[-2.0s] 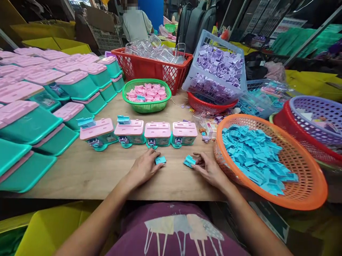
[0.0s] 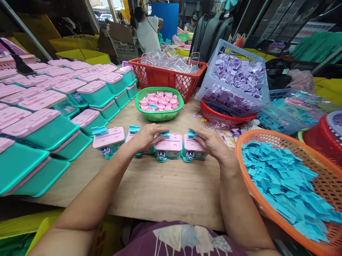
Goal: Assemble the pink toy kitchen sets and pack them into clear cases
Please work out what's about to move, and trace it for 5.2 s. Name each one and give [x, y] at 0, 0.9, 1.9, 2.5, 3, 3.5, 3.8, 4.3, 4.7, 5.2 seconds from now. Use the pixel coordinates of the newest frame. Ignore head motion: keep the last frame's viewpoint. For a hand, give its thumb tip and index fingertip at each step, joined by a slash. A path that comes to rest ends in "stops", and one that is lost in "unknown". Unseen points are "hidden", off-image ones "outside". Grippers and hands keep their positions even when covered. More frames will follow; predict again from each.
right hand: [195, 136]/[189, 128] [185, 130]/[185, 133] [241, 173]/[237, 168] [238, 77]/[234, 76] [234, 81]/[232, 78] [233, 82]/[235, 78] [232, 81]/[234, 74] [241, 63]/[241, 65] [236, 85]/[232, 83] [243, 57]/[241, 60]

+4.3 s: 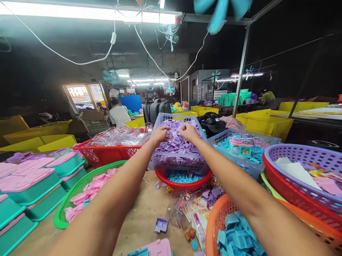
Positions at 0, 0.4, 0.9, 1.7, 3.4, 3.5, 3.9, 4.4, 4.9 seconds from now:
purple plastic door piece: hidden hidden hidden hidden hidden hidden [165, 245] [156, 252] [155, 248]
left hand: [170, 129]/[171, 128] [167, 123]/[166, 128] [176, 132]/[176, 129] [167, 130]/[167, 128] [150, 124]/[154, 130] [146, 132]/[150, 138] outside outside outside
right hand: [178, 130]/[179, 130] [182, 147]/[178, 146] [174, 128]/[174, 130] [185, 147]/[188, 147] unknown

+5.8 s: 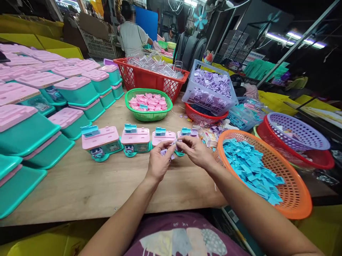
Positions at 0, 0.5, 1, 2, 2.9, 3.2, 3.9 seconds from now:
purple plastic door piece: [175, 143] [170, 133] [166, 133] hidden hidden hidden hidden
purple plastic door piece: hidden hidden [156, 153] hidden hidden [132, 150] [104, 133]
left hand: [176, 145]/[174, 142] [171, 149]/[172, 138] [152, 141]/[158, 147] [136, 146]/[137, 142] [145, 148]/[147, 132] [124, 136]/[136, 136] [86, 146]/[89, 138]
right hand: [177, 141]/[175, 143] [168, 132]/[171, 134] [158, 146]/[156, 134] [140, 127]/[144, 129] [141, 127]/[144, 130] [135, 129]/[134, 122] [105, 138]/[111, 137]

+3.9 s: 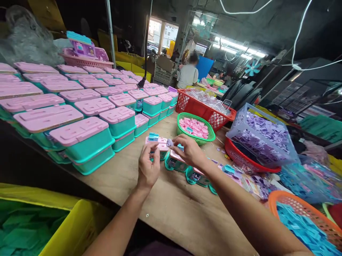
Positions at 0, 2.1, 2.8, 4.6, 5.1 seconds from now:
purple plastic door piece: [170, 144] [167, 136] [163, 137] hidden hidden
orange basket of blue pieces: [307, 228] [307, 228] [307, 228] outside outside
lavender crate of purple pieces: [261, 135] [261, 135] [261, 135] [261, 135] [266, 129]
left hand: [159, 149]/[160, 144] [165, 139]/[164, 138] [164, 139]/[164, 141] [264, 150]/[265, 145] [271, 146]/[268, 141]
right hand: [170, 148]/[172, 149] [166, 135]/[169, 137] [165, 134]/[163, 132] outside unknown

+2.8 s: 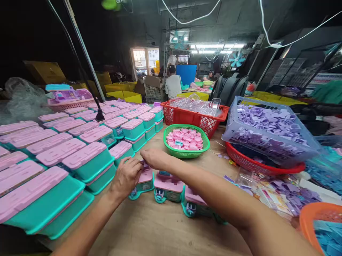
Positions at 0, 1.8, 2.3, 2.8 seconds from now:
orange basket of blue pieces: [325, 233] outside outside outside
lavender crate of purple pieces: [269, 129] [269, 129] [268, 121] [273, 114]
left hand: [143, 167]/[144, 170] [266, 153]/[266, 146] [279, 142]/[273, 135] [290, 116]/[287, 107]

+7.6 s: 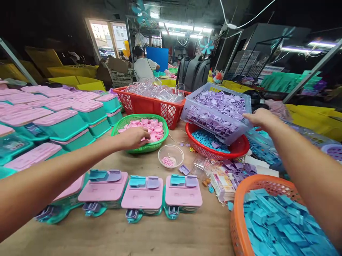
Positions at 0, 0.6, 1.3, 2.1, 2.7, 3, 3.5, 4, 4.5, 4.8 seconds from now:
round pink plastic piece: hidden hidden [139, 125] outside outside outside outside outside [177, 209] [172, 221]
left hand: [148, 141]/[149, 143] [146, 145]/[150, 148] [143, 133]/[136, 129] outside/[159, 245] outside outside outside outside [161, 207]/[169, 196] [169, 230]/[179, 230]

